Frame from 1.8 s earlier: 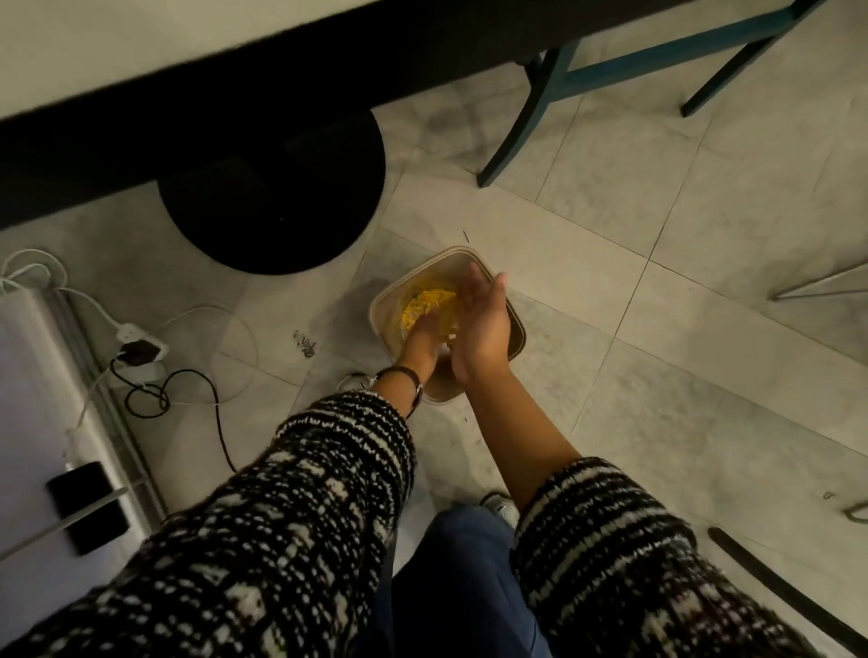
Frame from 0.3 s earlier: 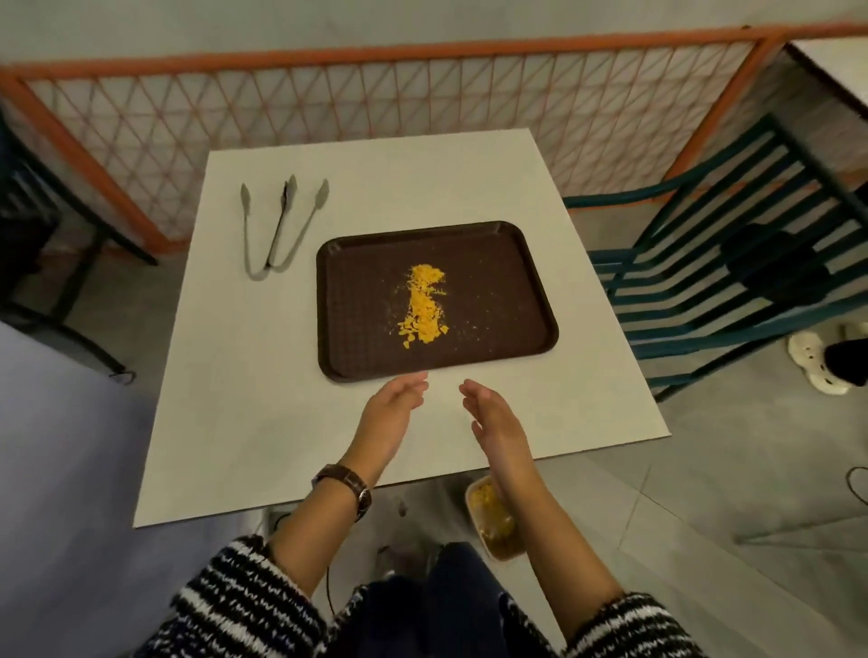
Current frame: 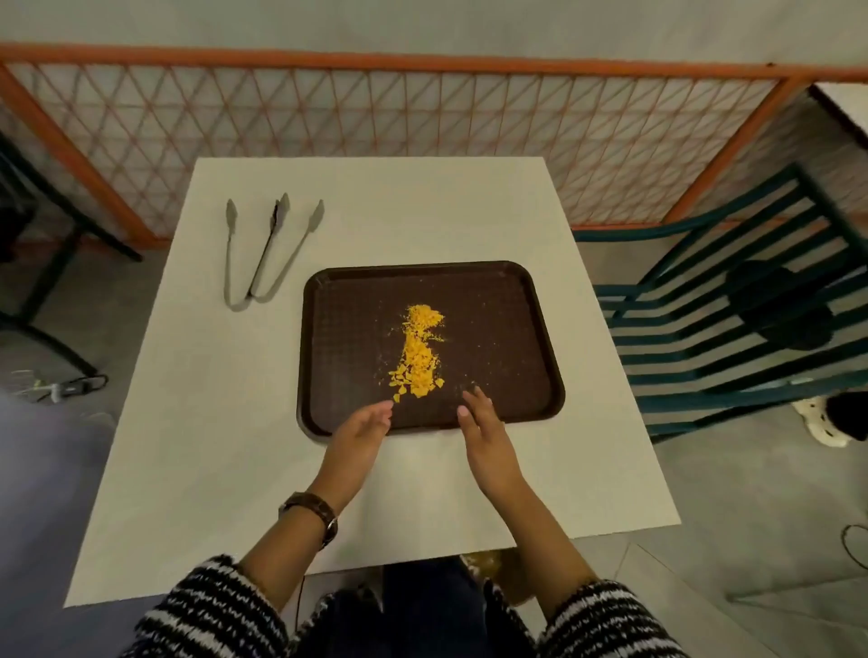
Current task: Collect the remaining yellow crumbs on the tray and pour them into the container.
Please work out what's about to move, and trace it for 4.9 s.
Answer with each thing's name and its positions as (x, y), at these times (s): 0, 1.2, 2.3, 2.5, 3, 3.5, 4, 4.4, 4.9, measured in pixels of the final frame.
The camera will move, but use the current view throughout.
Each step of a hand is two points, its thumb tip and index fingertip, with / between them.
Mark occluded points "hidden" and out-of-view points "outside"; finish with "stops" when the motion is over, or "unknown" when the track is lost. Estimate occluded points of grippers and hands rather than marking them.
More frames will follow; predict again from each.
yellow crumbs: (418, 354) (400, 370) (421, 360) (412, 367) (399, 365) (419, 347) (436, 350) (451, 430) (516, 631)
left hand: (388, 412)/(395, 400) (375, 412)/(344, 373) (429, 370)/(402, 323) (389, 357)/(372, 324) (370, 362)/(357, 334) (369, 358)/(358, 328) (387, 355)/(385, 329) (393, 430)/(396, 396) (462, 624)/(472, 581)
right hand: (460, 407)/(461, 388) (392, 348)/(382, 346) (448, 357)/(462, 339) (394, 389)/(422, 338) (392, 373)/(394, 351) (414, 334)/(414, 330) (439, 326)/(426, 325) (451, 405)/(438, 405) (513, 610)/(492, 597)

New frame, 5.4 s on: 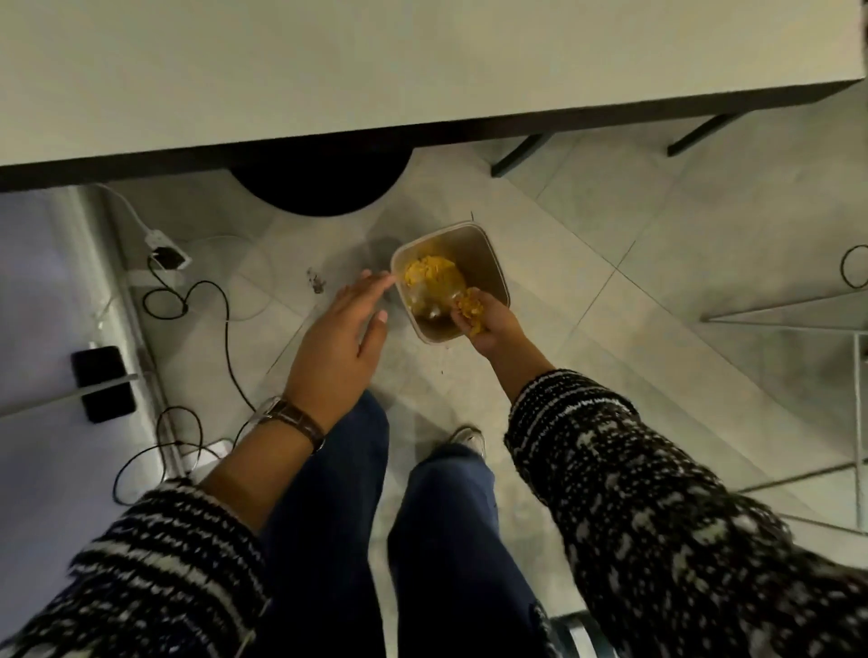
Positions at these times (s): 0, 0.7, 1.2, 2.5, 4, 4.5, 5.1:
yellow crumbs: (469, 308) (428, 281) stops
left hand: (383, 309)/(394, 268) (365, 300)/(367, 255) (405, 397)/(404, 303) outside outside outside outside
right hand: (471, 294)/(465, 292) (480, 247)/(469, 270) (557, 294)/(535, 295) outside outside outside outside

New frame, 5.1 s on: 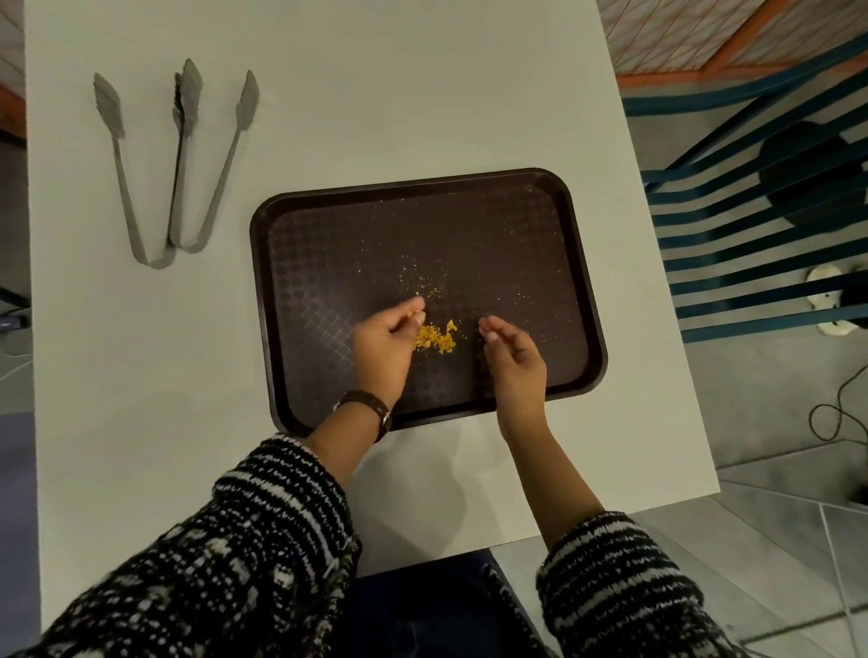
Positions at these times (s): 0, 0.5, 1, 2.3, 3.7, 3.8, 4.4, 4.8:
left hand: (418, 316)/(416, 297) (364, 313)/(369, 299) (356, 302)/(364, 287) (477, 538)/(494, 526) unknown
right hand: (490, 335)/(487, 319) (397, 336)/(429, 302) (414, 356)/(406, 323) (551, 525)/(554, 520) (524, 472)/(504, 467) (528, 475)/(510, 461) (514, 485)/(504, 464) (555, 482)/(537, 456)

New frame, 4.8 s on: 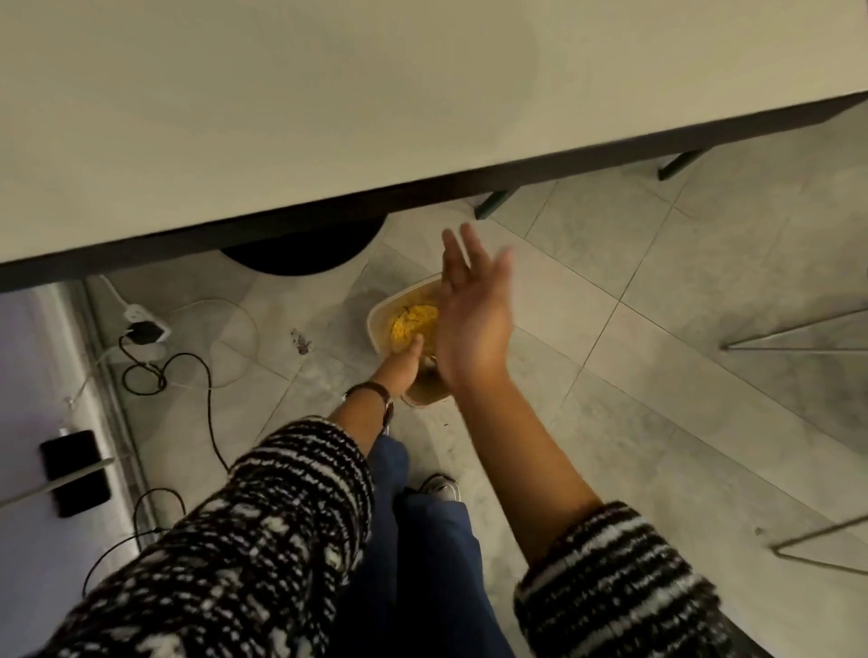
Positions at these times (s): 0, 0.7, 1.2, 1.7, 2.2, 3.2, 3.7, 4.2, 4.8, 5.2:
brown plastic tray: outside outside outside outside outside (588, 502) (744, 618) (453, 529) (438, 469) (464, 437)

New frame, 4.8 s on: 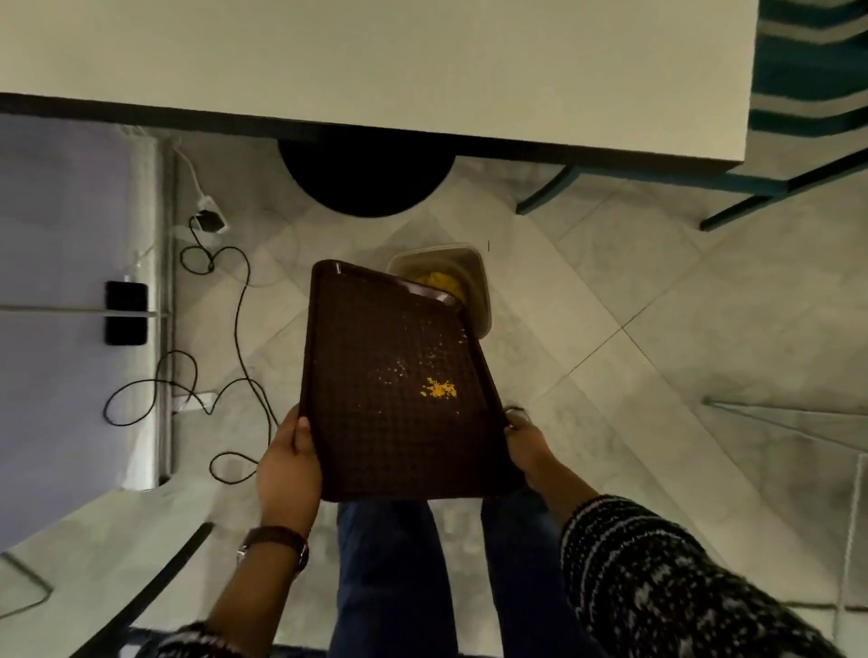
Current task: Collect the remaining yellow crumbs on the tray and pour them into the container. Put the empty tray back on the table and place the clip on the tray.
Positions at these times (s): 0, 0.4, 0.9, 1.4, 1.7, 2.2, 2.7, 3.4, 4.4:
brown plastic tray: (401, 387) (432, 369) (417, 353) (444, 355) (435, 351) (450, 364) (434, 375) hidden hidden
left hand: (302, 418)/(308, 401) (358, 394)/(344, 361) (327, 362)/(320, 329) (370, 365)/(363, 332) (357, 351)/(349, 326) (368, 371)/(363, 342) (339, 364)/(339, 343) unknown
right hand: (507, 432)/(494, 420) (534, 413)/(522, 397) (518, 415)/(504, 396) (548, 404)/(530, 390) (544, 403)/(523, 385) (551, 419)/(534, 402) (543, 431)/(525, 423) unknown

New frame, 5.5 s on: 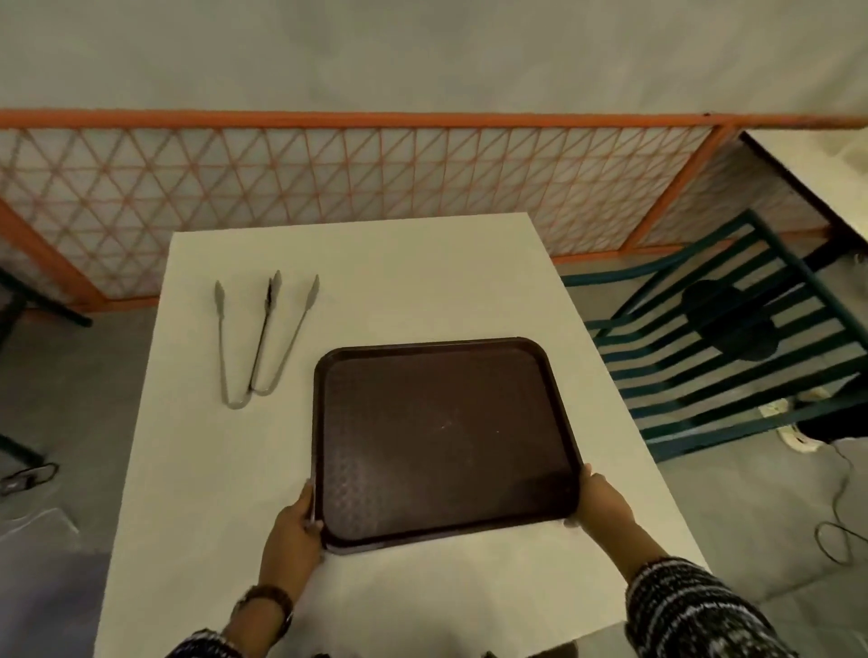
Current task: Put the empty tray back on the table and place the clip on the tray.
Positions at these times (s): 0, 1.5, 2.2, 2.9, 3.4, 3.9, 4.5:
brown plastic tray: (442, 438) (463, 314) (459, 307) stops
metal tongs: (281, 336) (281, 336) (284, 325) (309, 344) (323, 363) (420, 308) (493, 306)
metal tongs: (244, 339) (244, 339) (244, 339) (244, 339) (240, 332) (300, 347) (371, 346)
left hand: (320, 516)/(317, 470) (354, 364)/(341, 346) (192, 461)/(199, 438) (195, 443)/(205, 426) (258, 369)/(199, 359) (322, 384)/(278, 363) (396, 384)/(351, 366)
right hand: (564, 522)/(582, 474) (554, 349)/(570, 306) (248, 356)/(293, 327) (308, 383)/(316, 371) (317, 406)/(343, 370) (433, 357)/(445, 326) (501, 332)/(519, 314)

